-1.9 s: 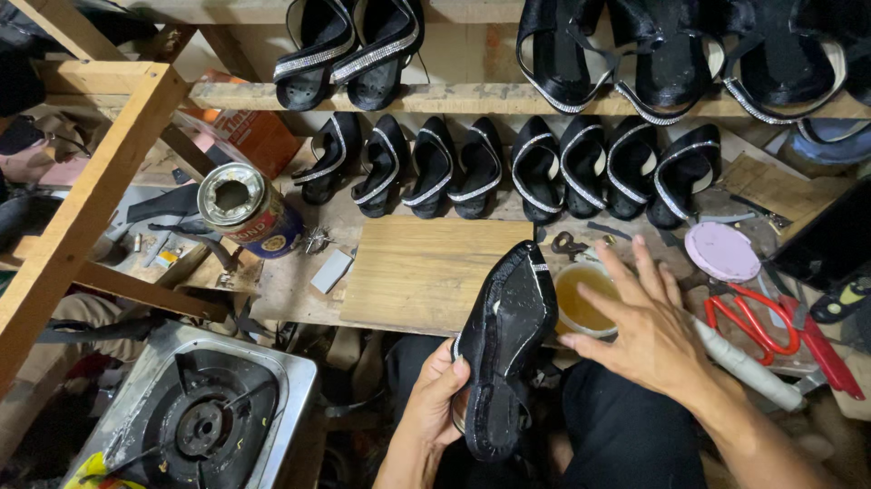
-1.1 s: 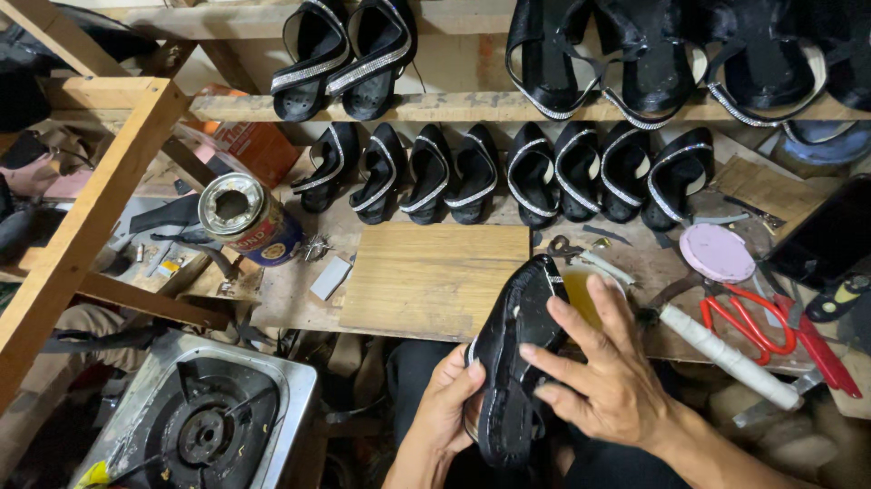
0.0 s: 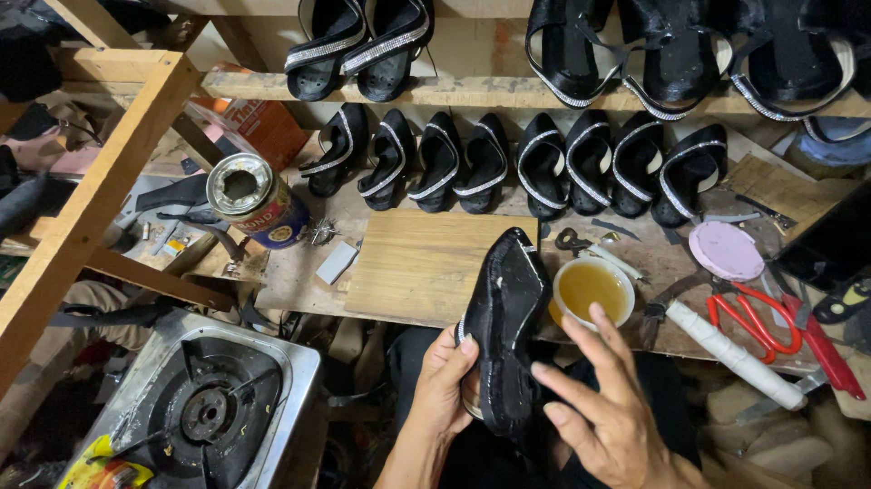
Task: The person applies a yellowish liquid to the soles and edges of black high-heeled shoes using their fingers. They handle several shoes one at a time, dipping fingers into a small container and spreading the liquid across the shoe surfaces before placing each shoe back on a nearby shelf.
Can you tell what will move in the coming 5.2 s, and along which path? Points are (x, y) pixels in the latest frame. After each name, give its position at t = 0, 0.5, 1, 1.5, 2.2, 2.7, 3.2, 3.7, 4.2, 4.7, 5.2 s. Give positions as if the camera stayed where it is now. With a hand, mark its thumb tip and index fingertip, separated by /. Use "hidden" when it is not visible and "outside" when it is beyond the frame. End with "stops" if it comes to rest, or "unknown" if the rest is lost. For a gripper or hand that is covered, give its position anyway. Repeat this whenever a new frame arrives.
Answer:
black slingback shoe with rhinestone strap: (506, 326) (536, 375) (556, 319) (540, 288) (476, 8) (487, 28) (488, 24) (484, 16) (479, 8) (484, 14) (480, 23)
left hand: (472, 340)/(489, 323) (490, 386)/(497, 382) (452, 357)/(461, 338) (472, 384)/(457, 327) (421, 134)/(396, 89) (450, 67)/(432, 42) (458, 60)/(442, 39) (470, 58)/(451, 35) (467, 59)/(452, 26) (483, 62)/(466, 46) (415, 88)/(383, 49)
right hand: (554, 405)/(540, 367) (606, 321)/(597, 258) (624, 273)/(628, 186) (596, 232)/(602, 150) (566, 348)/(557, 292) (551, 380)/(538, 336) (528, 390)/(516, 346) (511, 397)/(496, 357) (509, 393)/(486, 374) (509, 401)/(488, 377) (513, 401)/(489, 380)

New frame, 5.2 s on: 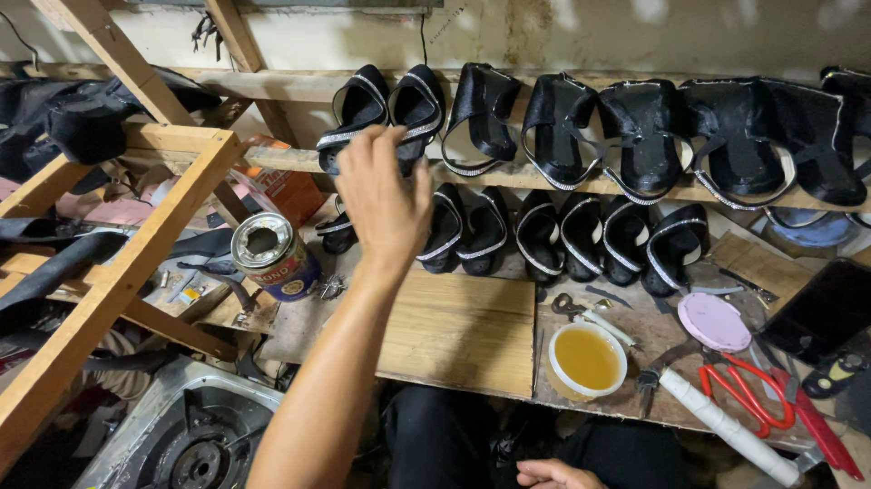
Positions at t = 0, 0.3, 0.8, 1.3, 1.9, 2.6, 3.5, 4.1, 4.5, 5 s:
black slingback shoe with rhinestone strap: (415, 114) (409, 115) (386, 123) (384, 134) (422, 222) (482, 372) (474, 399) (478, 405) (486, 406) (461, 415)
left hand: (426, 165)/(400, 134) (412, 170)/(383, 139) (367, 158)/(344, 130) (349, 170)/(319, 148) (407, 310)/(372, 278) (495, 426)/(495, 398) (498, 457)/(488, 400) (499, 458)/(491, 405) (483, 444)/(469, 372) (447, 397)/(434, 360)
right hand: (510, 469)/(487, 445) (504, 468)/(484, 445) (512, 463)/(492, 449) (502, 473)/(485, 450) (525, 455)/(518, 416) (556, 423)/(571, 382) (537, 473)/(535, 445) outside/(534, 439) (535, 481)/(562, 403) (568, 418)/(577, 378)

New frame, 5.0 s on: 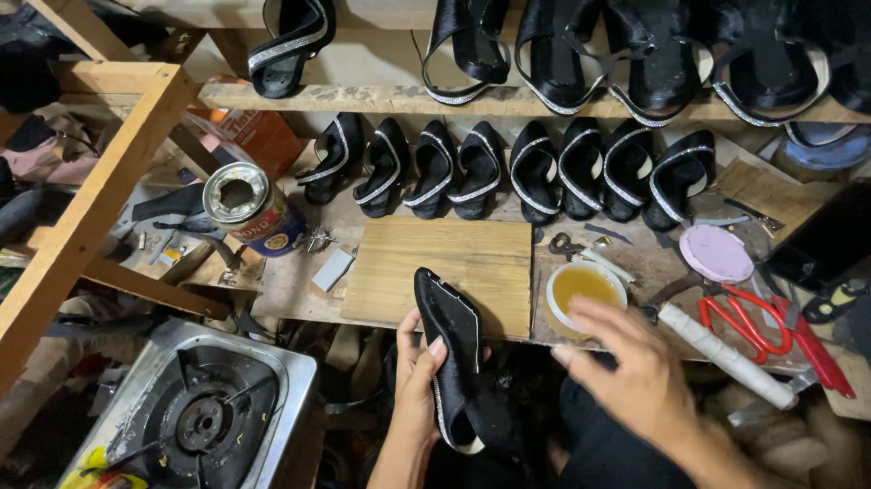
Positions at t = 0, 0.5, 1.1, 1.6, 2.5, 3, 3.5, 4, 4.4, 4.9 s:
black slingback shoe with rhinestone strap: (459, 361) (475, 372) (509, 382) (511, 386) (477, 375) (510, 381) (517, 390) (521, 395) (480, 380) (492, 386)
left hand: (445, 344)/(429, 308) (445, 340)/(450, 307) (476, 337)/(505, 306) (485, 342)/(506, 314) (440, 334)/(470, 305) (478, 359)/(500, 313) (491, 365)/(516, 321) (496, 390)/(518, 334) (441, 367)/(477, 318) (457, 387)/(482, 320)
right hand: (566, 357)/(575, 318) (572, 348)/(583, 301) (543, 469)/(504, 391) (528, 459)/(501, 419) (570, 338)/(585, 295) (549, 422)/(524, 365) (535, 432)/(511, 388) (540, 405)/(518, 378) (568, 328)/(581, 290) (592, 337)/(588, 351)

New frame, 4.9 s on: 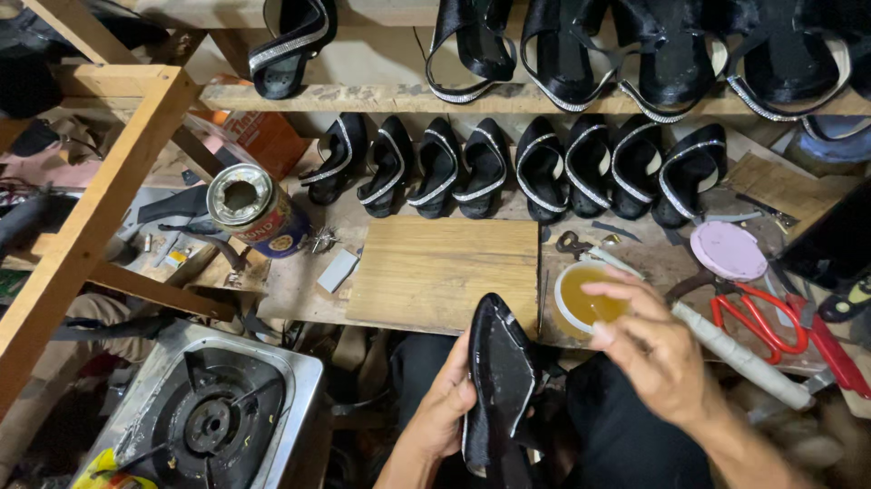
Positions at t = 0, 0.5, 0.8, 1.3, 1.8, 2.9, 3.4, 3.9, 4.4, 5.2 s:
black slingback shoe with rhinestone strap: (499, 387) (521, 398) (528, 400) (523, 401) (482, 366) (490, 395) (494, 385) (514, 389) (513, 393) (499, 381)
left hand: (464, 389)/(489, 320) (495, 412)/(520, 336) (507, 420)/(524, 341) (498, 404)/(523, 335) (441, 364)/(459, 299) (461, 382)/(479, 383) (474, 378)/(486, 375) (500, 386)/(508, 382) (493, 382)/(507, 379) (465, 373)/(488, 364)
right hand: (602, 338)/(598, 352) (537, 396)/(518, 356) (558, 358)/(541, 325) (548, 391)/(528, 350) (563, 401)/(545, 366) (580, 313)/(590, 284) (595, 342)/(596, 354) (545, 400)/(528, 365) (553, 399)/(545, 376) (610, 329)/(599, 343)

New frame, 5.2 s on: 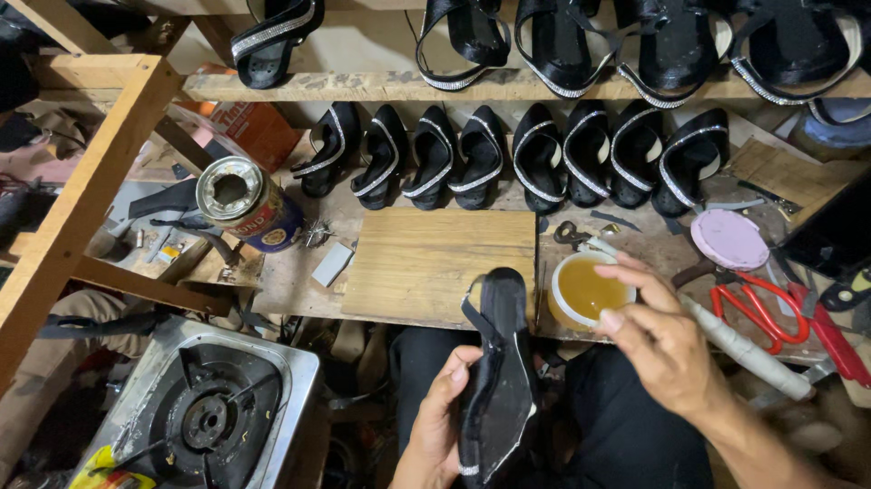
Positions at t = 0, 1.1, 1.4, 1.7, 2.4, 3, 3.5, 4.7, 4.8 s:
black slingback shoe with rhinestone strap: (497, 375) (518, 404) (519, 403) (521, 401) (491, 379) (509, 368) (505, 357) (510, 342) (512, 341)
left hand: (463, 367)/(486, 357) (491, 403)/(528, 360) (491, 406)/(525, 362) (492, 409)/(523, 360) (459, 374)/(498, 329) (486, 370)/(507, 329) (481, 351)/(496, 318) (481, 329)/(500, 296) (485, 329)/(503, 294)
right hand: (609, 322)/(598, 335) (556, 394)/(535, 364) (564, 356)/(552, 322) (561, 353)/(552, 320) (583, 327)/(600, 296) (535, 397)/(514, 351) (535, 411)/(517, 380) (531, 406)/(509, 364) (532, 395)/(514, 346)

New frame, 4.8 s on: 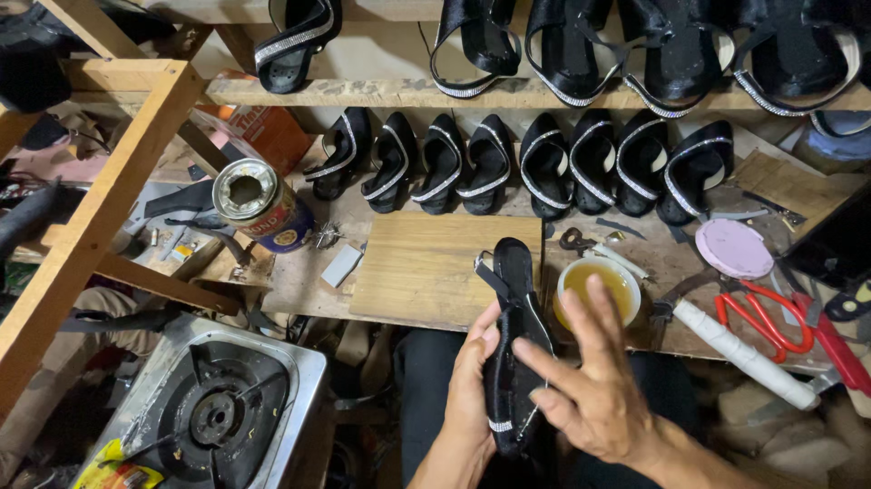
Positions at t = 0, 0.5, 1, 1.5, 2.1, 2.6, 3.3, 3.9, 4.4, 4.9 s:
black slingback shoe with rhinestone strap: (517, 344) (499, 335) (510, 327) (515, 328) (520, 331) (523, 334) (519, 332) (526, 338) (495, 346) (501, 372)
left hand: (490, 331)/(509, 298) (466, 318)/(492, 292) (475, 308)/(506, 286) (482, 305)/(513, 281) (493, 305)/(526, 283) (495, 304)/(525, 290) (489, 305)/(520, 302) (494, 314)/(519, 281) (457, 332)/(494, 300) (470, 371)/(511, 317)
right hand: (536, 396)/(519, 347) (575, 326)/(592, 277) (591, 356)/(570, 346) (533, 423)/(503, 381) (532, 422)/(505, 381) (538, 427)/(518, 397) (545, 436)/(526, 409) (542, 431)/(523, 404) (581, 327)/(584, 300) (613, 310)/(607, 322)

